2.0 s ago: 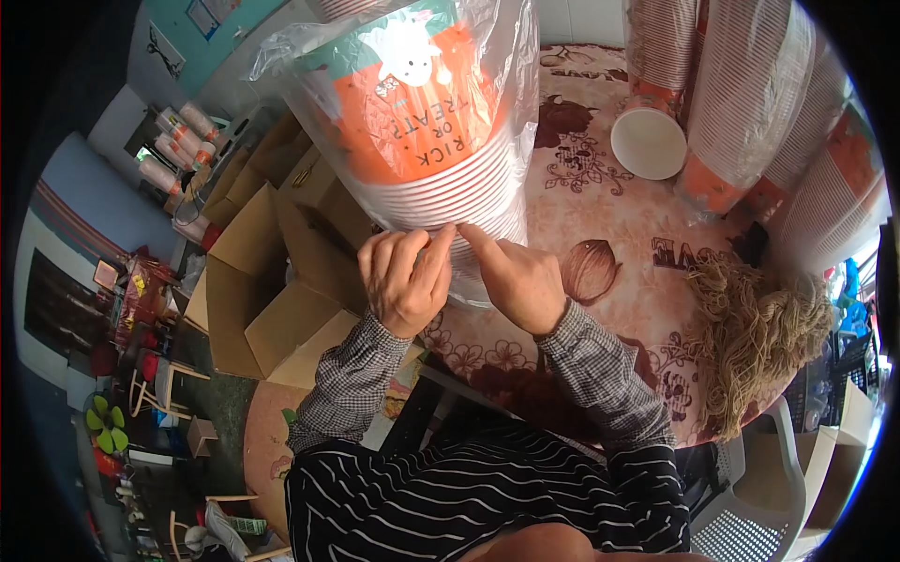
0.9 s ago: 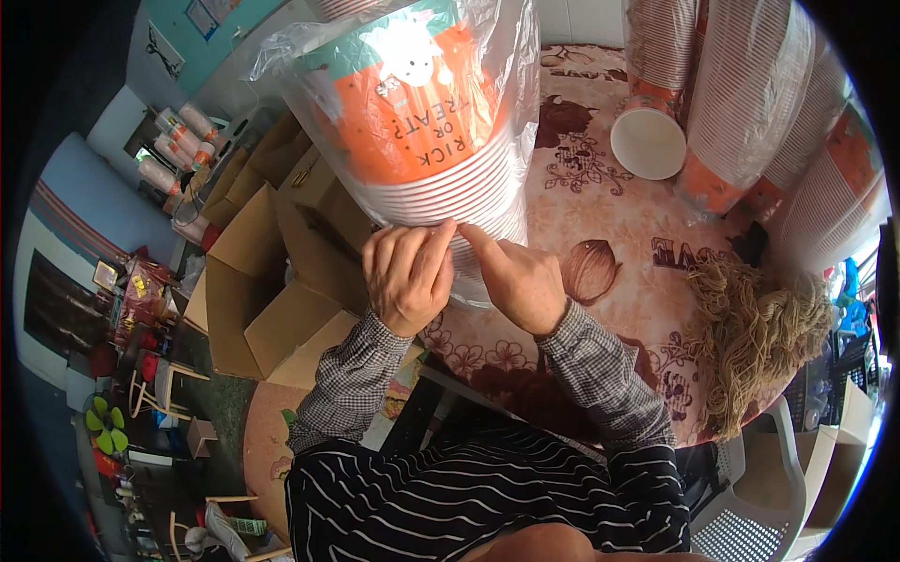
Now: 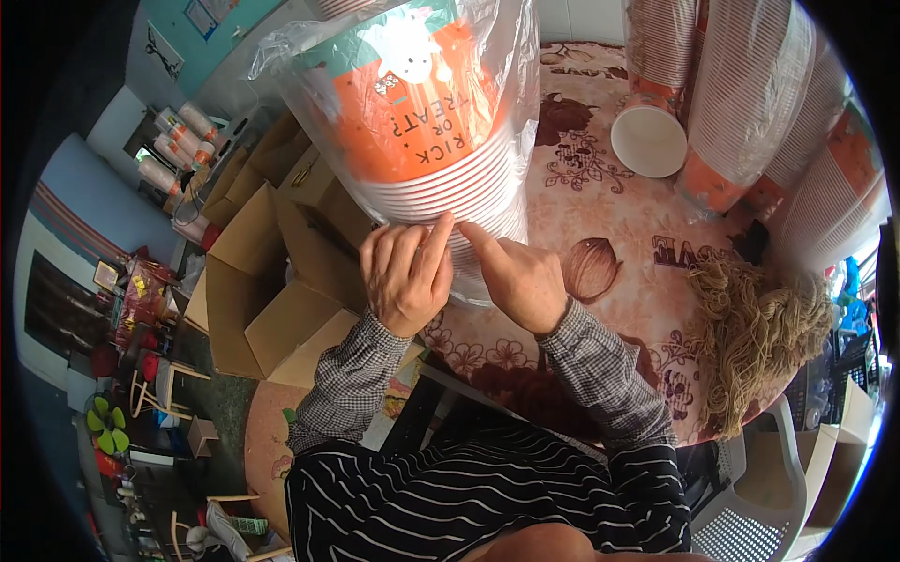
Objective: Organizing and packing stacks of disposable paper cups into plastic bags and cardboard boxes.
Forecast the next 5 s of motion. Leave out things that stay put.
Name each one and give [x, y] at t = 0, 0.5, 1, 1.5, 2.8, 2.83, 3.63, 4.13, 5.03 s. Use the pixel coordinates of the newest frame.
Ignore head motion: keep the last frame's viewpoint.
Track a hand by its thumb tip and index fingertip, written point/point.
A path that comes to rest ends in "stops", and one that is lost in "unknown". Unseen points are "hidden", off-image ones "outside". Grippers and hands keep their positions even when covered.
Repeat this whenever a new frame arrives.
left hand: [440, 246]/[448, 211] [442, 244]/[450, 213] [444, 243]/[450, 210] [450, 240]/[450, 199] [451, 231]/[448, 197] [451, 231]/[448, 197] [443, 227]/[441, 185] [439, 220]/[441, 181] [443, 219]/[439, 174]

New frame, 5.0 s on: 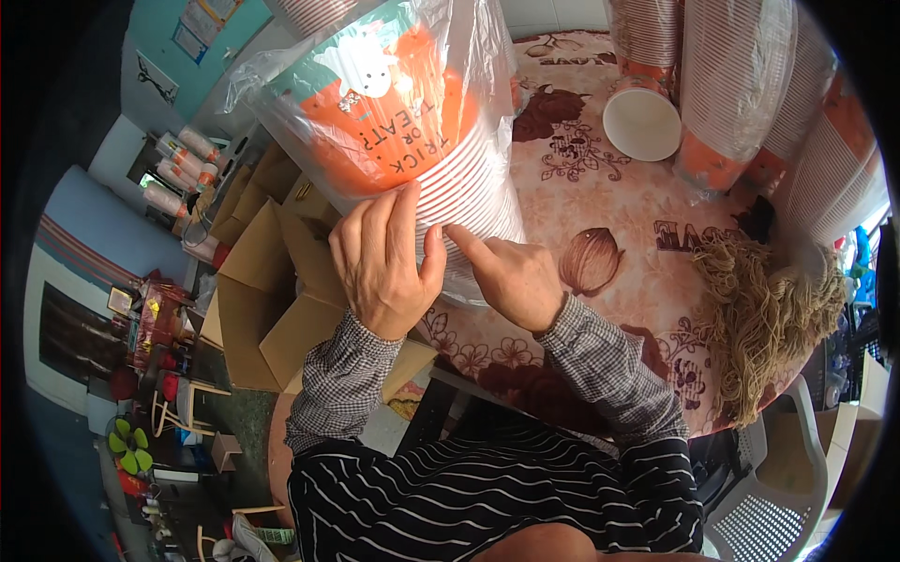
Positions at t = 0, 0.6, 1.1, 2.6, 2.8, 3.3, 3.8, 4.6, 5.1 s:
bagged upside-down stack of orange paper cups: [405, 155] [411, 151] [410, 148] [362, 128] [355, 113] [383, 92] [514, 92] [545, 19] [558, 17]
left hand: [427, 224]/[416, 181] [411, 211]/[396, 180] [442, 288]/[417, 261] [458, 303]/[443, 281] [456, 303]/[444, 282] [464, 306]/[456, 287] [527, 309]/[530, 299] [562, 265]/[560, 261] [570, 270]/[570, 264]
right hand: [482, 259]/[453, 224] [486, 256]/[458, 222] [549, 169]/[545, 153] [436, 2]/[445, 50] outside/[429, 26] outside outside outside outside

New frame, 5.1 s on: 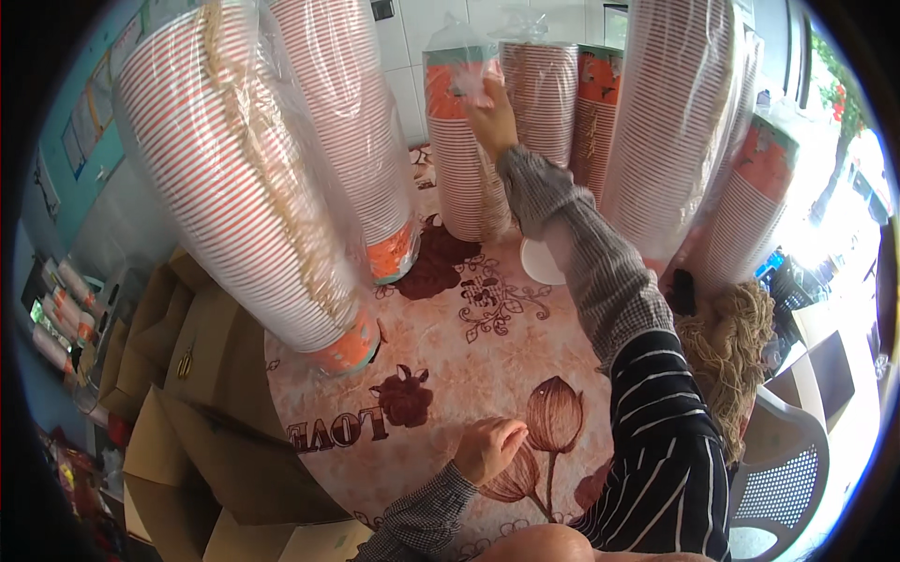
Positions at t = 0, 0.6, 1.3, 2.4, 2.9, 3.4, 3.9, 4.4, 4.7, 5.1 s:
loose orange trick-or-treat paper cup: [540, 261] [540, 261] [540, 261] [540, 261] [540, 261] [550, 241] [550, 244] [485, 275] [494, 247] [481, 271]
left hand: [530, 431]/[527, 425] [536, 441]/[531, 435] [542, 447]/[539, 440] [525, 444]/[524, 438] [521, 434]/[519, 428] [525, 437]/[528, 425] [521, 436]/[524, 424] [458, 401]/[454, 389] [451, 394]/[423, 367] [437, 391]/[412, 367]
right hand: [472, 97]/[490, 75] [482, 219]/[481, 212] [518, 156]/[523, 151] [530, 188]/[528, 182] [504, 177]/[501, 165] [545, 286]/[537, 256] [575, 240]/[579, 211] [537, 283]/[534, 284] [539, 273]/[535, 273] [524, 283]/[526, 278]

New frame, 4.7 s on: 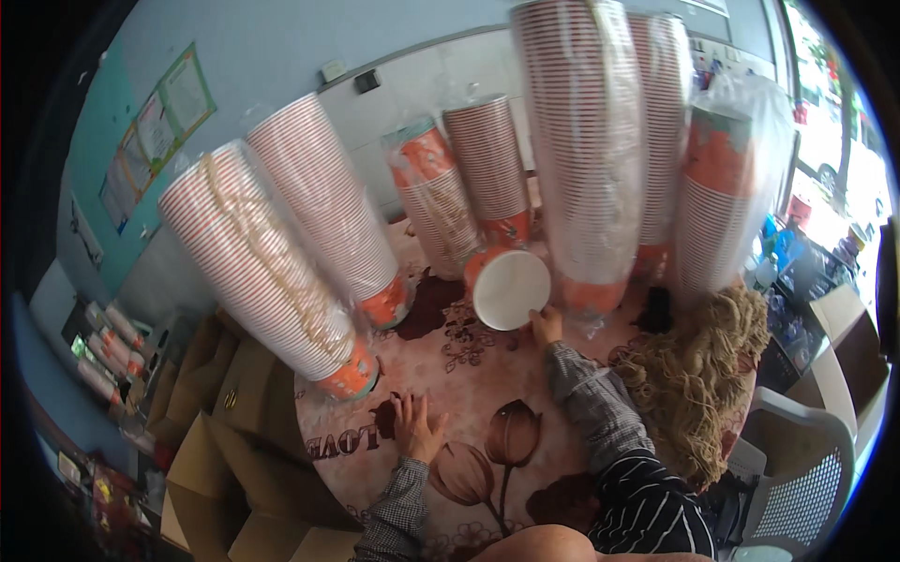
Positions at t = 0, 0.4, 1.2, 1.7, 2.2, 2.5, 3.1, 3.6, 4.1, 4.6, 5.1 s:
loose orange trick-or-treat paper cup: [506, 285] [493, 307] [496, 313] [492, 313] [488, 313] [489, 314] [488, 315] [488, 313] [515, 292] [510, 306] [512, 310]
tall bagged stack of paper cups: [332, 211] [332, 211] [332, 211] [332, 211] [332, 211] [332, 211] [332, 211] [332, 211] [332, 211] [355, 207] [364, 202]
left hand: [460, 412]/[437, 389] [449, 410]/[430, 389] [428, 405]/[411, 384] [422, 405]/[401, 380] [420, 406]/[399, 383] [421, 406]/[400, 384] [421, 407]/[401, 385] [422, 407]/[402, 384] [438, 390]/[422, 362] [342, 150]/[309, 129] [328, 119]/[305, 97]
right hand: [547, 306]/[545, 307] [530, 316]/[534, 312] [535, 324]/[540, 321] [529, 325]/[533, 321] [528, 325]/[532, 321] [527, 326]/[531, 322] [526, 326]/[532, 322] [530, 325]/[535, 322] [548, 317]/[552, 316] [554, 324]/[559, 323] [548, 331]/[554, 329]

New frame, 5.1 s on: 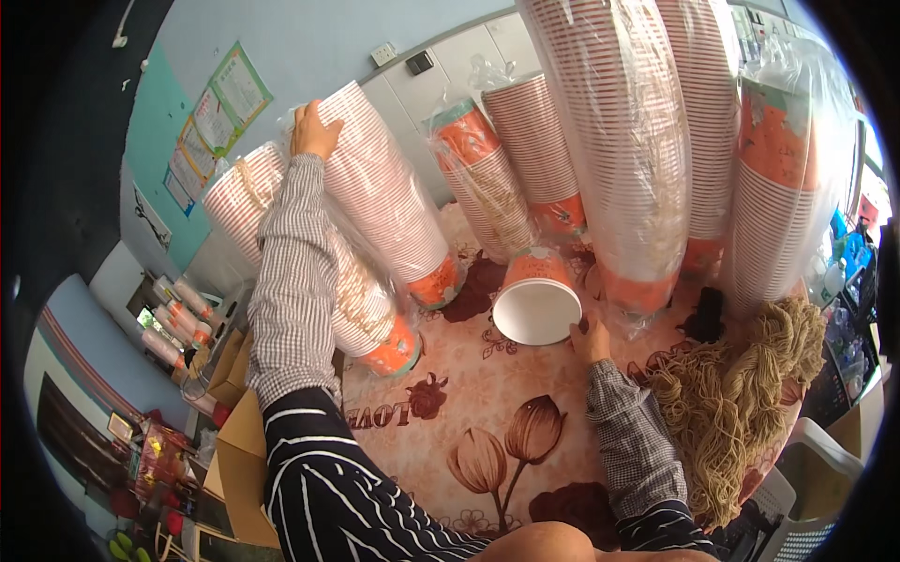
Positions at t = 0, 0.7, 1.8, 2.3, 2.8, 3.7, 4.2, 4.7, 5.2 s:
loose orange trick-or-treat paper cup: [537, 299] [528, 297] [532, 300] [530, 301] [533, 300] [531, 300] [523, 301] [483, 326] [483, 313]
tall bagged stack of paper cups: [384, 194] [399, 193] [411, 186] [415, 182] [371, 199] [362, 212] [380, 204] [367, 212] [367, 212]
left hand: [340, 118]/[316, 99] [276, 184]/[283, 161] [383, 77]/[388, 64] [386, 79]/[383, 66] [328, 113]/[313, 91] [335, 153]/[330, 126] [434, 307]/[436, 284] [466, 358]/[467, 352] [476, 353]/[475, 346]
right hand: [572, 323]/[580, 322] [564, 319]/[571, 317] [568, 323]/[575, 319] [567, 325]/[574, 322] [570, 325]/[577, 323] [567, 325]/[575, 320] [553, 332]/[563, 327] [531, 350]/[535, 331] [540, 347]/[544, 341]

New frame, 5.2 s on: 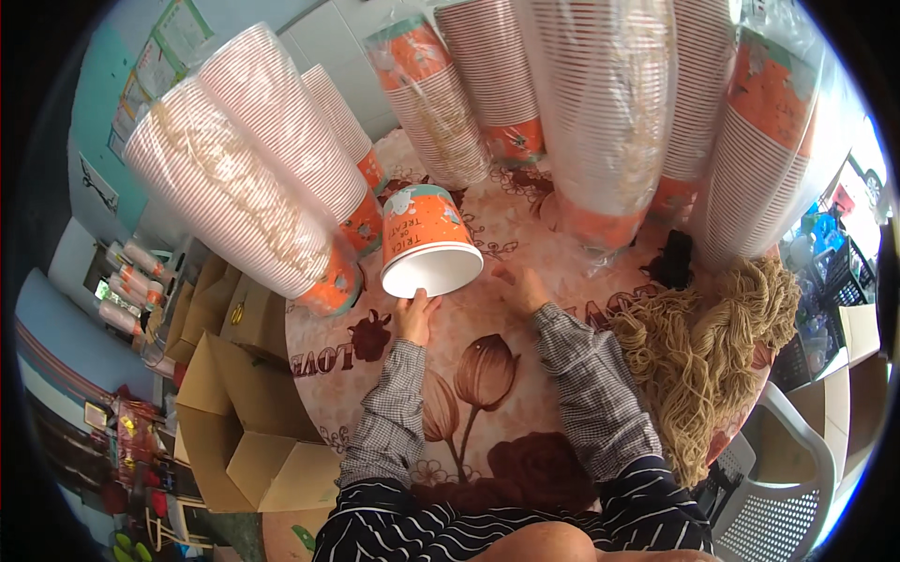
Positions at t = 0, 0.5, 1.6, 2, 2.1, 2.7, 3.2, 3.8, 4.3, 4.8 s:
loose orange trick-or-treat paper cup: [429, 243] [427, 231] [441, 221] [443, 219] [446, 217] [443, 219] [442, 222] [444, 220] [447, 218] [435, 222]
left hand: [422, 287]/[421, 279] [436, 269]/[439, 261] [445, 258]/[451, 252] [448, 256]/[453, 252] [448, 256]/[454, 251] [447, 257]/[450, 250] [448, 259]/[449, 251] [449, 258]/[452, 249] [443, 261]/[442, 251] [440, 260]/[444, 252]
right hand: [492, 281]/[496, 274] [531, 268]/[534, 266] [620, 257]/[631, 250] [640, 249]/[635, 253] [647, 248]/[640, 251] [666, 258]/[657, 254] [670, 265]/[664, 259] [658, 270]/[656, 264] [614, 279]/[630, 271] [616, 256]/[625, 250]

